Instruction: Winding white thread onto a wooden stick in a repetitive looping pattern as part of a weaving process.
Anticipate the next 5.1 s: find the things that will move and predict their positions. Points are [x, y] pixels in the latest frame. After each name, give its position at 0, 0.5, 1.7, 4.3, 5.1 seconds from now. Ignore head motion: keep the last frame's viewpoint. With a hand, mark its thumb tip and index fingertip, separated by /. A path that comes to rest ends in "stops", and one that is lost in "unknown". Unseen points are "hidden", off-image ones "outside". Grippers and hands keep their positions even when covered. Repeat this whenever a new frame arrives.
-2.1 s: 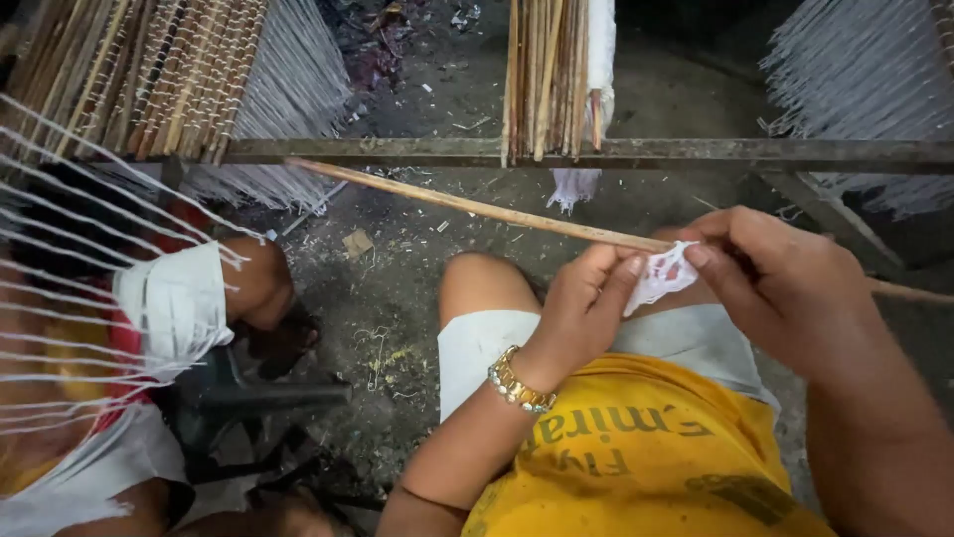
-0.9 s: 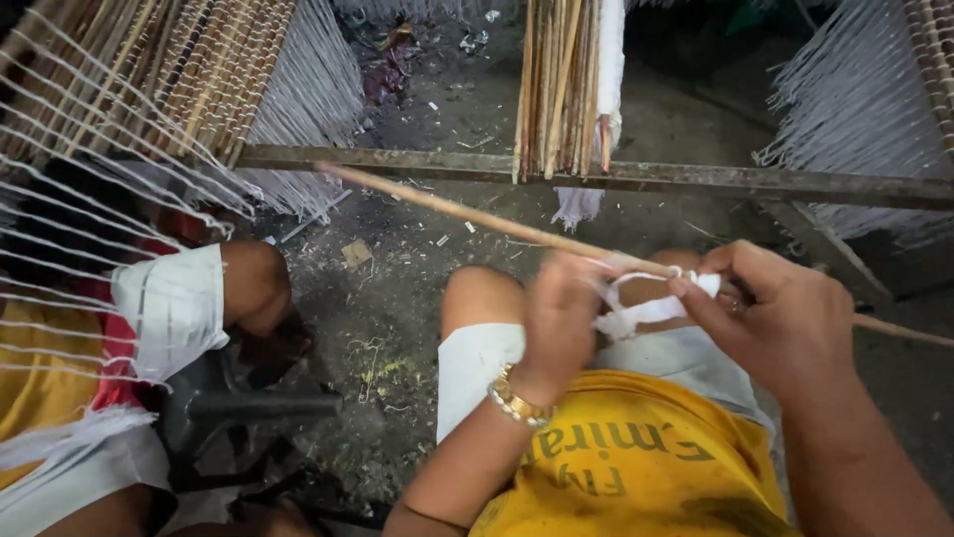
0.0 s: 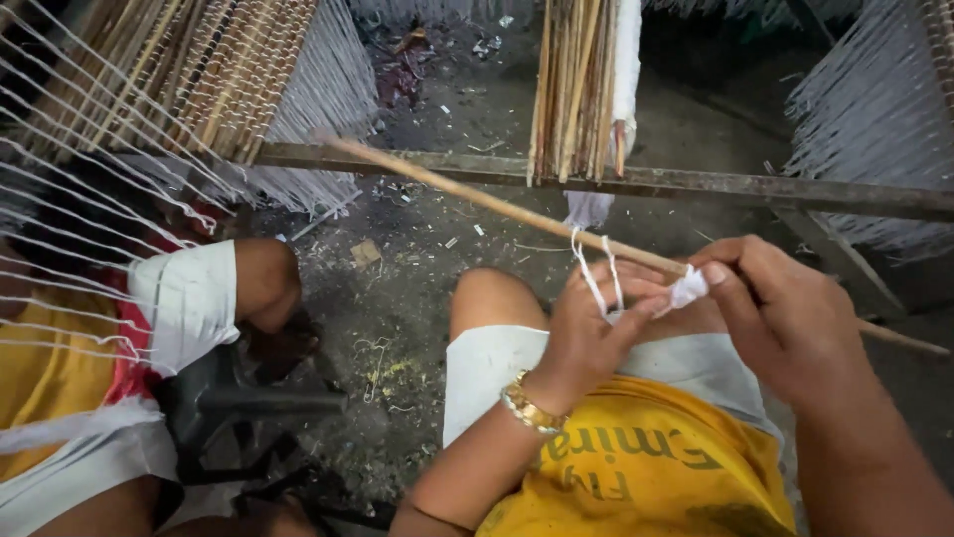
long wooden stick: [634, 254] [640, 257] [647, 250] [679, 197] [600, 239]
small bundle of white threads: [678, 294] [662, 302] [672, 295] [732, 275] [689, 297]
left hand: [664, 299]/[667, 298] [622, 271]/[651, 276] [568, 250]/[584, 248] [614, 232]/[635, 230] [675, 278]/[669, 255]
right hand: [713, 269]/[698, 264] [693, 285]/[707, 271] [728, 271]/[733, 255] [781, 237]/[791, 218] [736, 267]/[728, 258]

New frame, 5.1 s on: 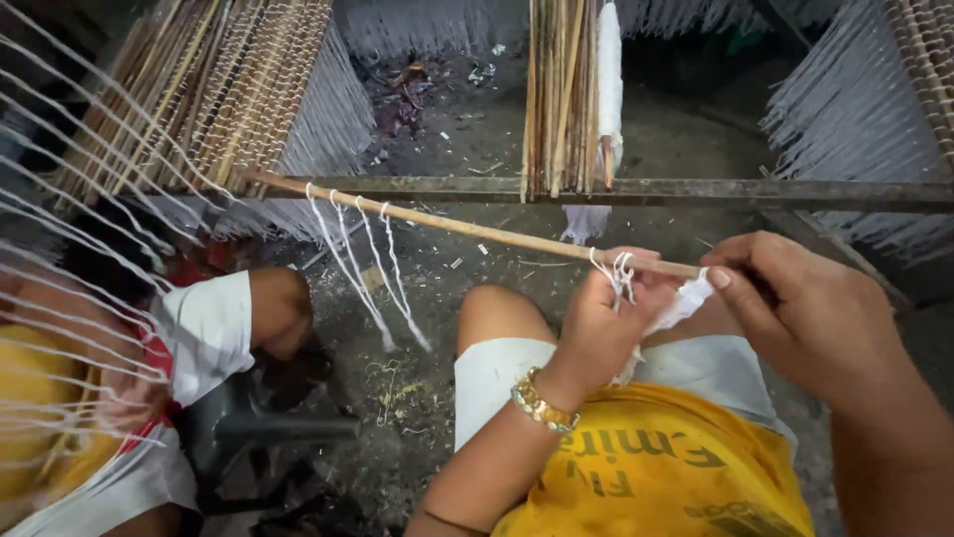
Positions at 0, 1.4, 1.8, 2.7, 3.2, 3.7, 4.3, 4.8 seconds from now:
long wooden stick: [589, 254] [588, 241] [590, 240] [600, 221] [617, 210] [634, 198] [541, 253] [522, 242]
small bundle of white threads: [678, 304] [686, 309] [683, 310] [697, 304] [721, 283] [743, 263] [716, 319] [724, 303]
left hand: [661, 286]/[656, 266] [625, 284]/[635, 270] [570, 259]/[568, 261] [453, 225]/[468, 234] [477, 235]/[498, 267] [663, 259]/[677, 247] [705, 314]/[714, 310] [694, 312]/[696, 302]
right hand: [719, 273]/[712, 265] [730, 273]/[729, 263] [739, 273]/[732, 262] [764, 261]/[767, 253] unknown

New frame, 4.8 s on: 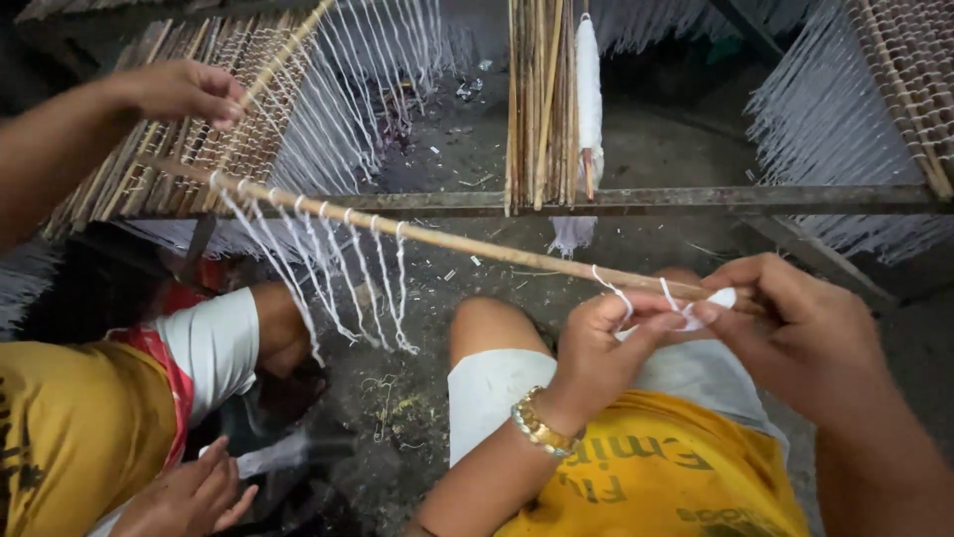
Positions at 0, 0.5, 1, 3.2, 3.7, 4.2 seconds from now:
long wooden stick: [507, 255] [511, 257] [498, 257] hidden hidden [633, 207]
small bundle of white threads: [707, 309] [698, 309] [674, 314] hidden hidden [796, 303]
left hand: [675, 319]/[678, 310] [688, 319]/[632, 344] [648, 307]/[662, 305] [554, 254]/[545, 209] [505, 219]/[497, 167] [554, 244]/[559, 232]

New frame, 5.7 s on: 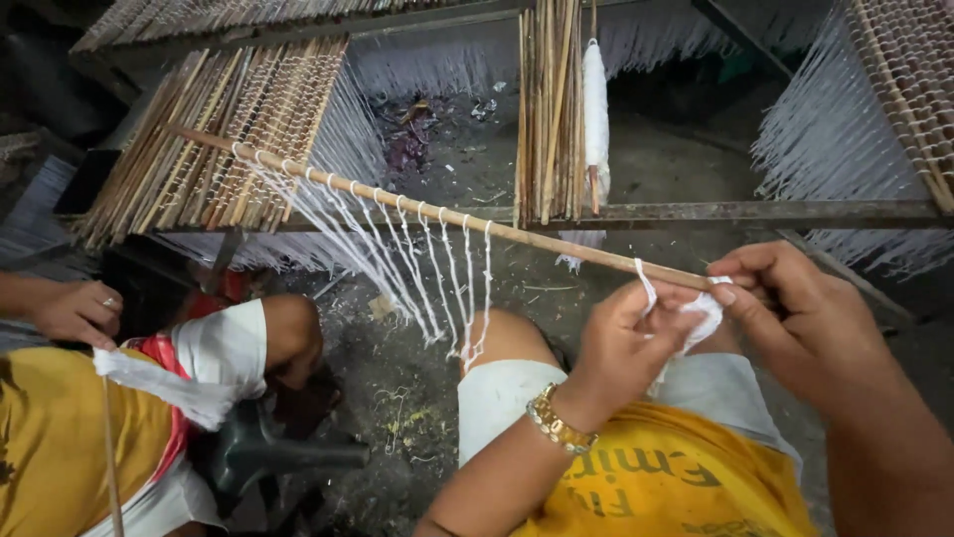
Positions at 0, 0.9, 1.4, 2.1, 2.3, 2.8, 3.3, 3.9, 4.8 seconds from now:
long wooden stick: [522, 236] [525, 233] [525, 238] [518, 236] [513, 225] [543, 205] [530, 208] [511, 212] [495, 215]
small bundle of white threads: [698, 321] [687, 310] [671, 311] [685, 315] [686, 318] [694, 290] [689, 291] [683, 293] [678, 305]
left hand: [700, 319]/[695, 304] [710, 328]/[687, 296] [633, 280]/[648, 275] [623, 281]/[609, 274] [590, 265]/[615, 287] [548, 232]/[554, 251] [537, 318]/[549, 322] [649, 270]/[666, 269] [621, 270]/[635, 273]
right hand: [725, 293]/[720, 273] [725, 289]/[720, 267] [723, 289]/[720, 261] [727, 290]/[721, 269] [719, 284]/[712, 266] [740, 260]/[738, 243] unknown

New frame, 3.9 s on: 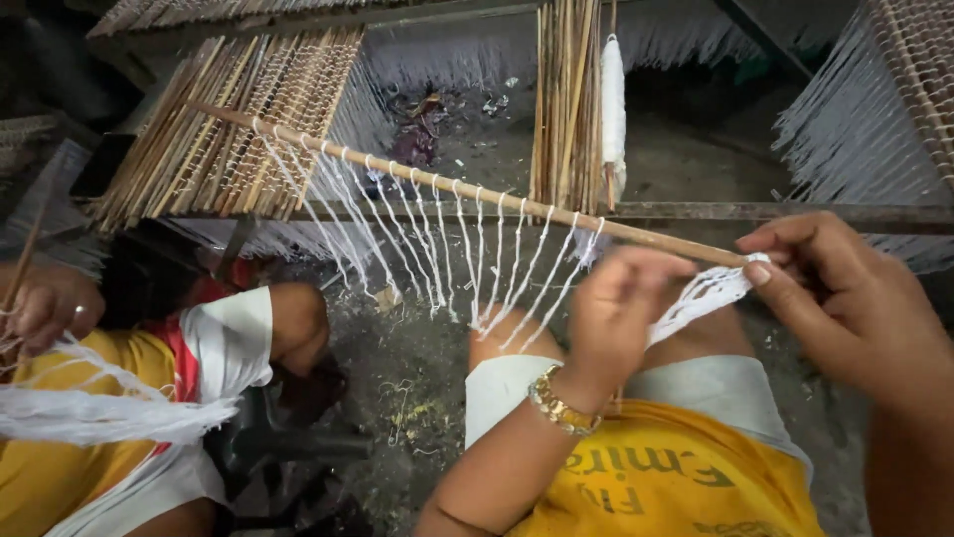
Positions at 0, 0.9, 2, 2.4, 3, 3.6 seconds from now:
long wooden stick: [529, 207] [512, 210] [477, 240] [359, 265] [386, 259] [437, 244]
small bundle of white threads: [704, 294] [695, 306] [670, 310] [672, 276] [731, 235] [731, 235]
left hand: [669, 270]/[686, 269] [639, 269]/[653, 273] [622, 270]/[645, 258] [526, 304]/[545, 297] [571, 285]/[591, 278] [630, 304]/[643, 308]
right hand: [757, 274]/[750, 248] [743, 278]/[736, 260] [731, 297]/[715, 275] [762, 197]/[757, 200] [752, 176]/[742, 170] [709, 296]/[671, 265]

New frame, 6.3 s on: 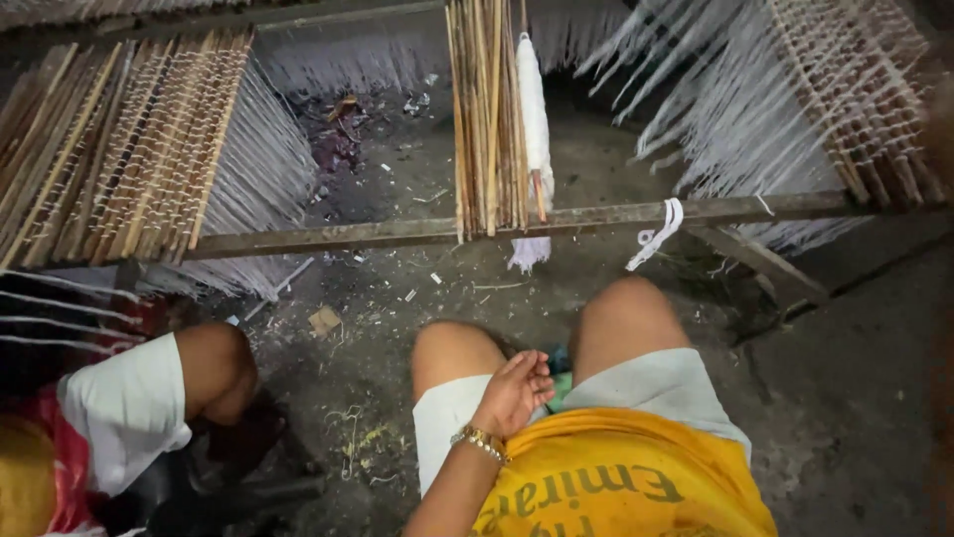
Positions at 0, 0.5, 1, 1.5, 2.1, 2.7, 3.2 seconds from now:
long wooden stick: [891, 60] [797, 76] [807, 83] [808, 98] stops
small bundle of white threads: [660, 234] [660, 234] [660, 234] [660, 234] [660, 234] [664, 252] [644, 220]
left hand: [534, 355]/[543, 361] [533, 360]/[541, 367] [534, 363]/[544, 369] [536, 366]/[545, 373] [552, 390]/[561, 399] [600, 376]/[606, 373] [607, 289]/[609, 256]
right hand: [884, 106]/[903, 92] [824, 194]/[821, 171] [818, 179]/[831, 167] [733, 157]/[739, 158] [798, 175]/[781, 180] [676, 229]/[653, 213] [656, 194]/[646, 173]

